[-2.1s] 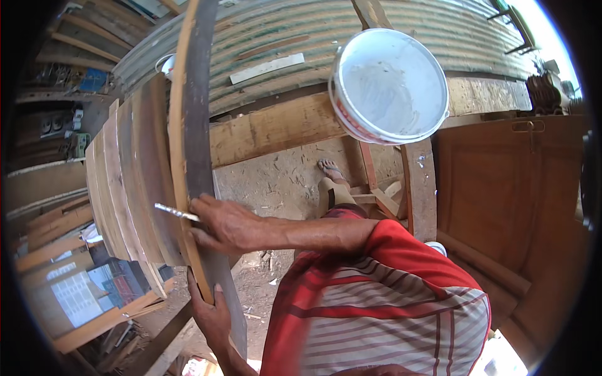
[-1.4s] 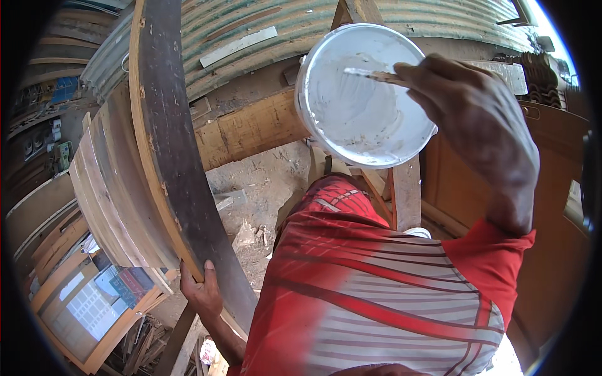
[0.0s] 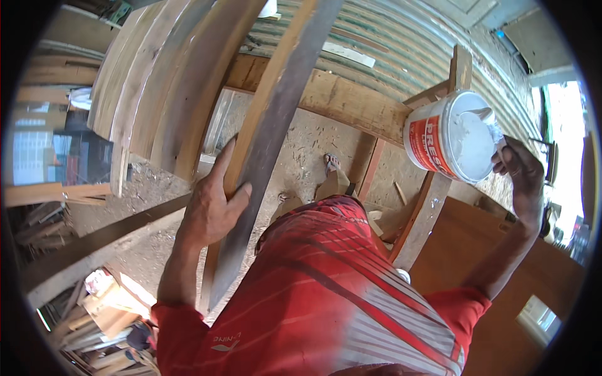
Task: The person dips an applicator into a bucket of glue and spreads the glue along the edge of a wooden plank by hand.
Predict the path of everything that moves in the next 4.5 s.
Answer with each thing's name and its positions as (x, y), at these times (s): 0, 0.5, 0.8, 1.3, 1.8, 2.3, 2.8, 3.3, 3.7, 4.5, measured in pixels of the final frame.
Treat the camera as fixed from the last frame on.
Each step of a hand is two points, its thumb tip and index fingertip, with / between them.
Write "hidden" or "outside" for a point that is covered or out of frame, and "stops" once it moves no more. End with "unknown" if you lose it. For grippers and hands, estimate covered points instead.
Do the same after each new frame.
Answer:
long wooden plank: (271, 118) (260, 155) (250, 167) (249, 179) (232, 197) (253, 187) (235, 209) (217, 232) (217, 225) (239, 228)
flat glue applicator stick: (499, 146) (326, 93) (283, 109) (270, 142) (255, 199) (258, 121) (243, 214) (252, 165) (267, 196) (287, 124)
left hand: (244, 184)/(226, 139) (236, 265)/(218, 224) (235, 292)/(217, 251) (221, 298)/(213, 272) (213, 291)/(204, 271) (216, 297)/(208, 277) (219, 296)/(207, 278) (223, 291)/(202, 274) (225, 292)/(203, 273) (224, 299)/(222, 286)
right hand: (507, 150)/(497, 138) (347, 113)/(334, 101) (304, 123)/(297, 114) (291, 159)/(276, 144) (274, 200)/(255, 186) (274, 126)/(263, 113) (264, 223)/(246, 213) (268, 188)/(259, 165) (284, 218)/(265, 196) (276, 119)/(296, 102)

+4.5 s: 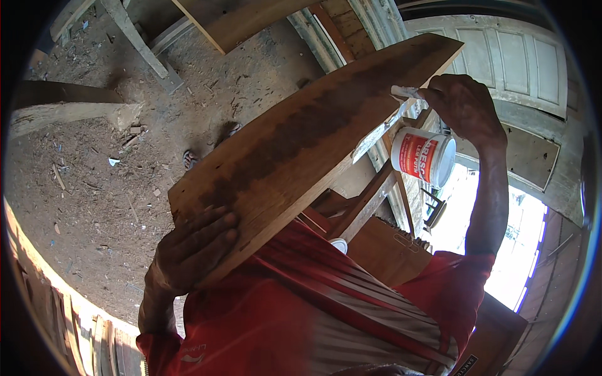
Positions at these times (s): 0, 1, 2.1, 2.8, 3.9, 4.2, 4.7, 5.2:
long wooden plank: (315, 146) (303, 159) (324, 128) (325, 110) (296, 123) (304, 114) (301, 118) (289, 122)
flat glue applicator stick: (416, 93) (401, 145) (392, 109) (378, 111) (282, 178) (379, 99) (322, 116) (333, 125)
left hand: (223, 253)/(230, 229) (218, 247)/(234, 213) (209, 225)/(208, 183) (202, 223)/(194, 181) (198, 211)/(197, 161) (190, 208)/(192, 161) (194, 207)/(193, 160) (201, 210)/(196, 160)
right hand: (427, 89)/(430, 89) (388, 177)/(399, 157) (390, 134)/(396, 114) (390, 131)/(386, 111) (311, 207)/(296, 183) (363, 128)/(366, 116) (315, 148)/(324, 131) (338, 171)/(341, 145)

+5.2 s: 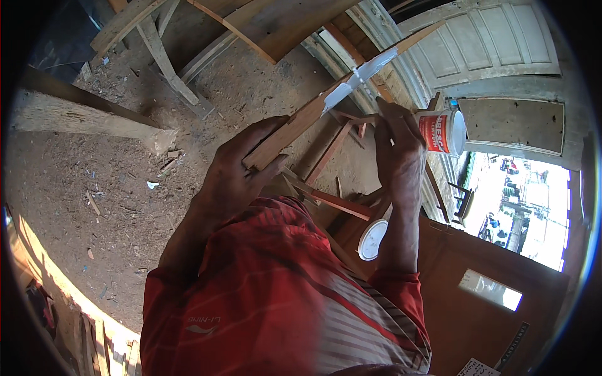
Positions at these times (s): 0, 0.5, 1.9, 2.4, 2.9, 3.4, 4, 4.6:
long wooden plank: (345, 87) (338, 88) (339, 89) (336, 90) (334, 89) (334, 90) (333, 91) (339, 86)
flat glue applicator stick: (369, 91) (352, 110) (372, 85) (321, 137) (361, 98) (333, 118) (352, 99) (393, 84)
left hand: (285, 160)/(283, 120) (273, 160)/(270, 120) (261, 166)/(269, 131) (264, 165)/(269, 128) (262, 164)/(268, 125) (262, 160)/(270, 127) (264, 165)/(270, 130) (257, 163)/(268, 128)
right hand: (378, 123)/(377, 102) (368, 138)/(366, 117) (386, 112)/(384, 96) (339, 163)/(333, 140) (372, 132)/(369, 112) (348, 153)/(344, 131) (367, 134)/(363, 112) (399, 107)/(401, 92)

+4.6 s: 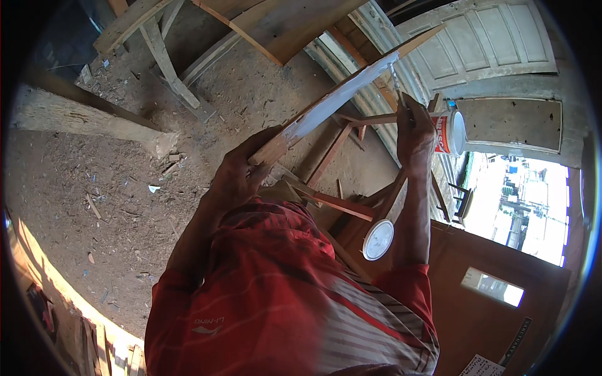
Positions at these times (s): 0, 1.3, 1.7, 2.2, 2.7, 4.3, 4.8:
flat glue applicator stick: (397, 86) (378, 84) (382, 78) (406, 69) (404, 67) stops
left hand: (266, 164)/(276, 129) (260, 165)/(268, 128) (261, 168)/(267, 130) (258, 167)/(263, 132) (254, 168)/(260, 133) (258, 164)/(259, 133) (260, 164)/(260, 132)
right hand: (403, 108)/(405, 94) (393, 108)/(389, 91) (392, 101)/(390, 85) (413, 85)/(412, 71) (414, 83)/(412, 69) (409, 81)/(409, 73) (409, 81)/(408, 72)

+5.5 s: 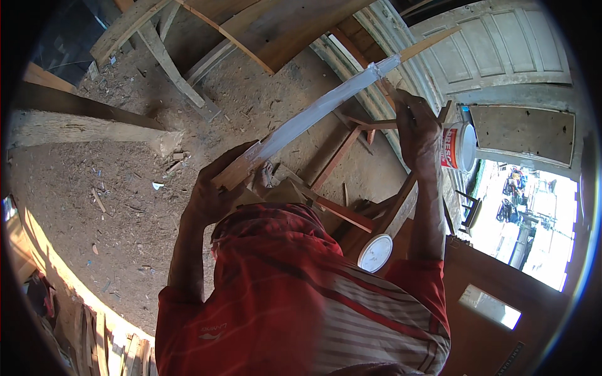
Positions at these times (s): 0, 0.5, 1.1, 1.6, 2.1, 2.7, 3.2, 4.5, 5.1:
long wooden plank: (333, 98) (337, 100) (337, 98) (337, 100) (336, 103) (333, 105) (330, 108) stops
flat glue applicator stick: (385, 86) (410, 78) (404, 79) (406, 82) (328, 133) (315, 146) (320, 133) (346, 127) (268, 189)
left hand: (245, 179)/(247, 147) (247, 181)/(251, 145) (247, 180)/(249, 145) (248, 180)/(250, 144) (246, 180)/(257, 144) (250, 177)/(258, 144) (254, 175)/(262, 143) (257, 173)/(265, 140) (259, 173)/(269, 143)
right hand: (401, 106)/(399, 93) (415, 96)/(418, 86) (409, 94)/(410, 82) (410, 94)/(409, 83) (352, 153)/(345, 132) (338, 167)/(330, 143) (339, 164)/(336, 141) (351, 159)/(356, 139) (290, 214)/(284, 191)

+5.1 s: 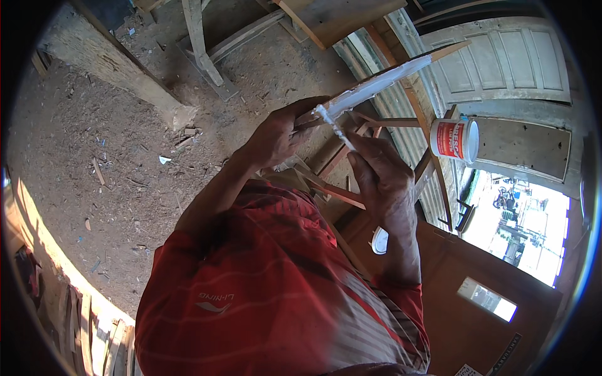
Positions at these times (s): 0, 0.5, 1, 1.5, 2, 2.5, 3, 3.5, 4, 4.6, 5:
flat glue applicator stick: (337, 130) (346, 126) (358, 112) (343, 133) (345, 134) (356, 112) (355, 121) (377, 98) (371, 104) (375, 98) (353, 107)
right hand: (353, 156)/(355, 131) (358, 157)/(359, 130) (366, 143)/(368, 118) (358, 159)/(358, 135) (364, 156)/(362, 134) (372, 138)/(374, 117) (366, 150)/(369, 124) (383, 126)/(382, 103) (376, 136)/(376, 113) (362, 116)/(366, 111) (344, 129)/(357, 112)

